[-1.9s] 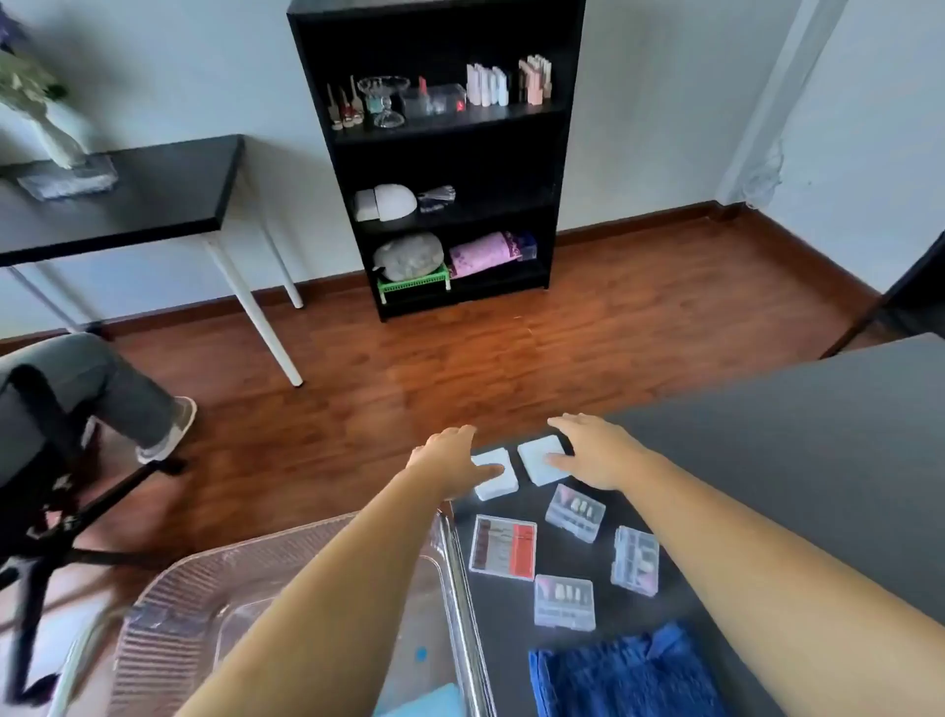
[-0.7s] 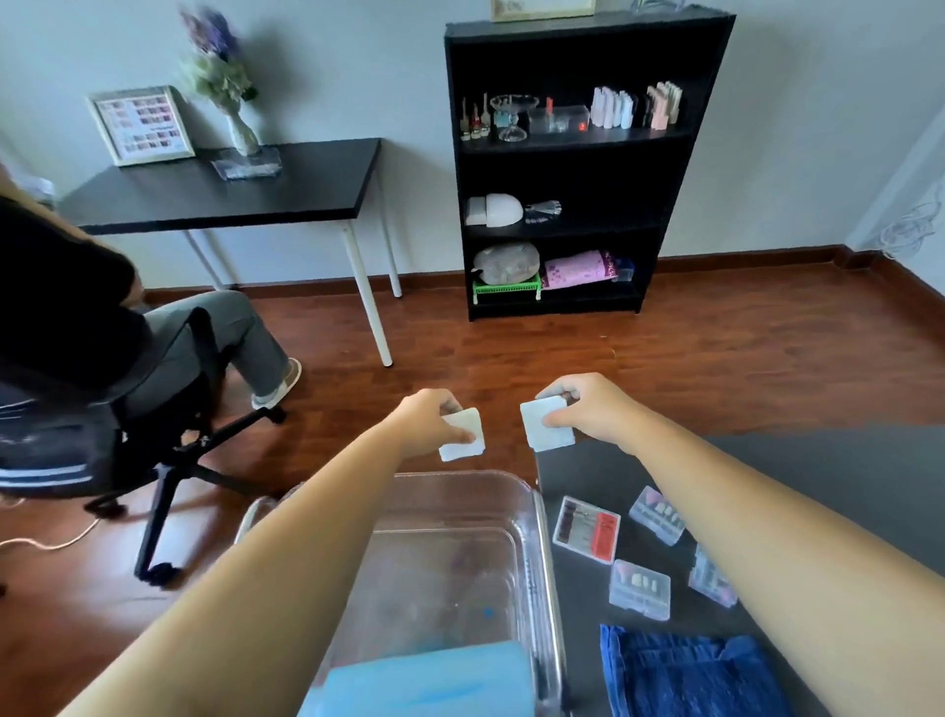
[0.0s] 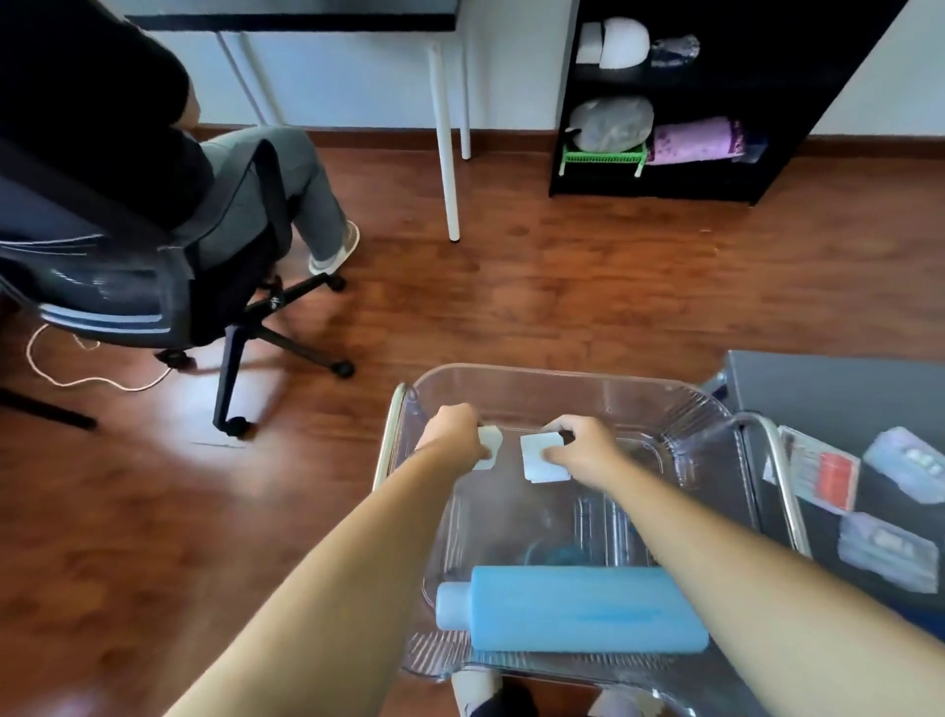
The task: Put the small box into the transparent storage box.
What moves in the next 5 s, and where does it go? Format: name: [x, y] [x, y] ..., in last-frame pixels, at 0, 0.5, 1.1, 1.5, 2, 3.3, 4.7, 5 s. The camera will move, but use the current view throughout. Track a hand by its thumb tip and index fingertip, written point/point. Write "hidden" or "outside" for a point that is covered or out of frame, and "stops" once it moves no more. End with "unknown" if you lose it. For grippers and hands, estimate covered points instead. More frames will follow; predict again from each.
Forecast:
small white square box: [486, 446] [487, 444] [479, 438] [476, 435] hidden [462, 434] stops
small white square box: [545, 457] [531, 458] [523, 450] [507, 436] [515, 442] stops
clear case with red contents: [812, 470] [812, 470] [812, 470] [812, 470] [812, 470] [833, 464] [564, 451] [560, 445]
small clear case of nail bits: [908, 464] [908, 464] [908, 464] [908, 464] [908, 464] [898, 440] [599, 453] [597, 445]
left hand: [488, 455]/[475, 434] [487, 444]/[475, 416] [467, 450]/[471, 423] [463, 447]/[471, 422] [502, 444]/[498, 413] [818, 488]/[808, 433] [555, 468]/[552, 429] [555, 466]/[546, 416]
right hand: [549, 457]/[537, 441] [535, 453]/[540, 433] [534, 476]/[528, 451] [519, 464]/[511, 435] [551, 439]/[555, 419] [900, 465]/[912, 438] [628, 459]/[608, 444] [623, 457]/[606, 425]

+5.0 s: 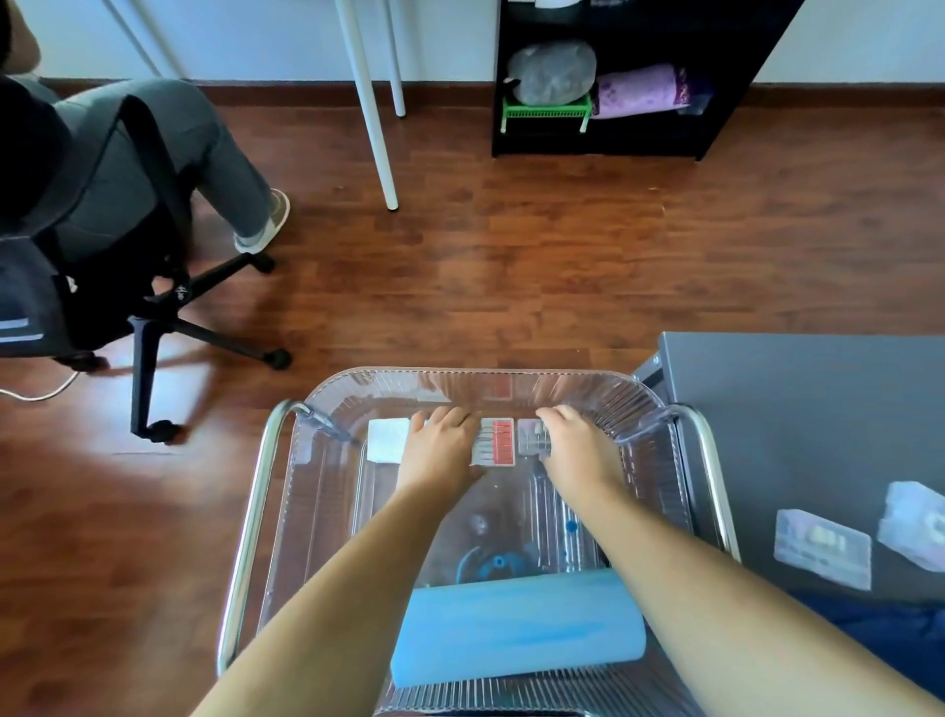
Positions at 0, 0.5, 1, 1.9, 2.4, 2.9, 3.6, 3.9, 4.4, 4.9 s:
small clear case of nail bits: [822, 548] [822, 548] [822, 548] [832, 536] [628, 390] [478, 453] [493, 438] [491, 433] [484, 430] [484, 430]
small clear case of nail bits: [916, 525] [916, 525] [916, 525] [940, 511] [748, 392] [556, 461] [545, 437] [533, 432] stops
left hand: [487, 465]/[477, 410] [473, 464]/[461, 417] [622, 400]/[625, 329] [810, 547]/[805, 503] [637, 424]/[620, 374] [475, 465]/[473, 424] [488, 457]/[479, 419] [488, 443]/[476, 408] [484, 440]/[476, 396] [751, 486]/[762, 405]
right hand: [559, 450]/[541, 416] [559, 443]/[546, 411] [735, 381]/[739, 336] [904, 539]/[916, 474] [710, 430]/[729, 349] [537, 490]/[557, 442] [515, 446]/[571, 412] [531, 445]/[547, 411] [559, 439]/[559, 393] [885, 493]/[897, 442]

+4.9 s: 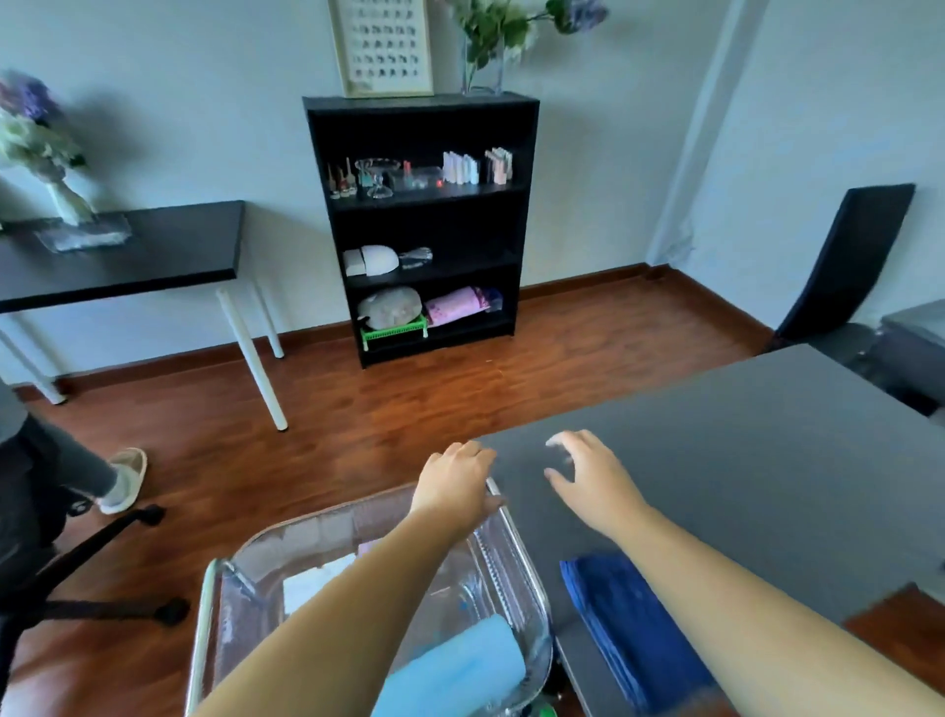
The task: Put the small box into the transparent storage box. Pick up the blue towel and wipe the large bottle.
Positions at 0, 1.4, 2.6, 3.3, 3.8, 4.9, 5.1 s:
blue towel: [632, 628] [570, 525] [636, 602] stops
large light blue bottle: [450, 674] [450, 674] [450, 674] [450, 674] [393, 701] [385, 621] [386, 624]
left hand: [502, 492]/[496, 451] [510, 512]/[498, 505] [535, 542]/[524, 508] outside/[355, 686] outside/[345, 683] [400, 620]/[370, 544] [405, 621]/[372, 536]
right hand: [547, 468]/[546, 444] [533, 516]/[552, 511] [582, 529]/[572, 517] outside/[394, 662] outside/[398, 649] [387, 639]/[383, 560] [400, 627]/[391, 551]

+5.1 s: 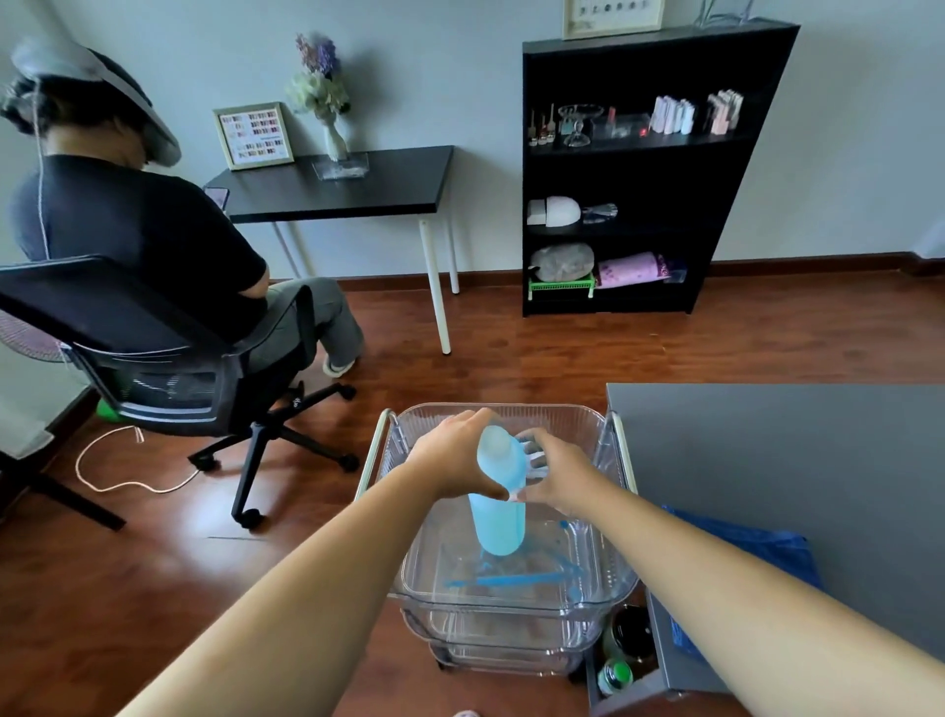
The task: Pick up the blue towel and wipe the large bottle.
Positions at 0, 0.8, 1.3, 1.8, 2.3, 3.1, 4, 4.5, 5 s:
blue towel: [750, 559] [750, 559] [754, 612] [644, 472] [541, 493] [505, 493] [512, 492] [525, 488] [528, 484]
left hand: [513, 492]/[501, 423] [706, 576]/[703, 502] [703, 568]/[693, 547] [591, 449]/[573, 420] [496, 468]/[490, 420] [498, 464]/[503, 426] stops
right hand: [507, 498]/[513, 441] [750, 571]/[748, 510] [753, 587]/[753, 571] [624, 436]/[635, 439] [529, 456]/[538, 448] [516, 469]/[515, 430] [531, 462]/[509, 436] [513, 434]/[491, 420] [510, 432]/[489, 424]

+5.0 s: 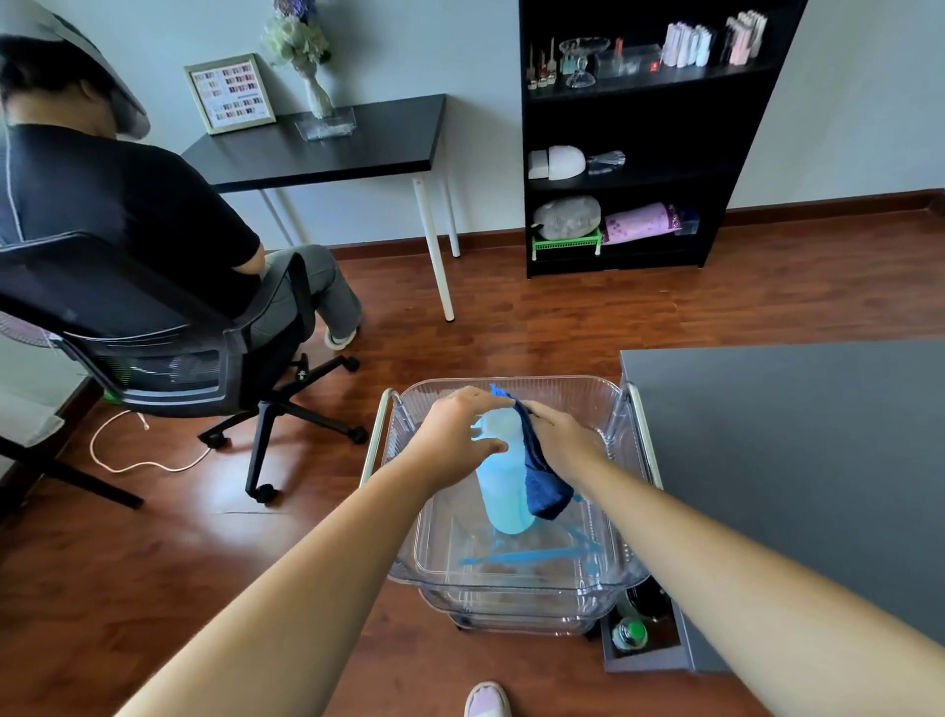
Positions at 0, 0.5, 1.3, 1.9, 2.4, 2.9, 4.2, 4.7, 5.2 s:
blue towel: [542, 467] [541, 477] [522, 481] [559, 506] [556, 482] [535, 484] [526, 455] [525, 484] [524, 479]
large light blue bottle: [503, 470] [509, 477] [495, 466] [508, 468] [508, 467] [506, 467] [506, 460] [508, 446] [503, 450]
right hand: [521, 411]/[498, 403] [528, 428]/[496, 407] [535, 453]/[524, 421] [554, 451]/[540, 438] [545, 426]/[527, 409] [536, 436]/[524, 404] [529, 431]/[517, 394] [536, 446]/[530, 407] [536, 461]/[530, 417]

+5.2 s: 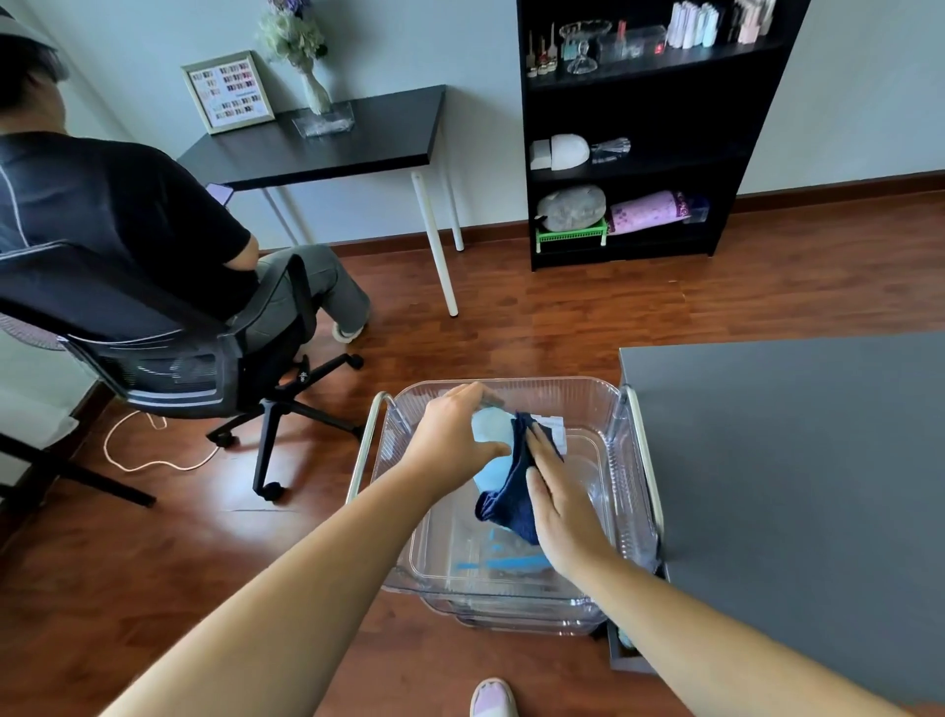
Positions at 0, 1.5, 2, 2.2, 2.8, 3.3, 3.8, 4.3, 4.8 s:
blue towel: [514, 485] [531, 484] [553, 481] [525, 476] [536, 508] [533, 464] [530, 359] [476, 353] [466, 438]
large light blue bottle: [493, 455] [501, 478] [502, 477] [496, 476] [506, 476] [491, 429] [488, 374] [468, 350] [463, 349]
left hand: [509, 443]/[502, 403] [509, 461]/[499, 416] [502, 508]/[456, 440] [518, 492]/[482, 441] [513, 521]/[479, 465] [489, 422]/[482, 424] [480, 345]/[438, 295] [453, 325]/[460, 278] [445, 325]/[477, 329]
right hand: [526, 466]/[520, 421] [531, 462]/[525, 426] [558, 456]/[548, 431] [529, 451]/[516, 425] [548, 476]/[528, 459] [530, 439]/[530, 411] [509, 325]/[511, 279] [473, 329]/[446, 275] [458, 450]/[432, 389]

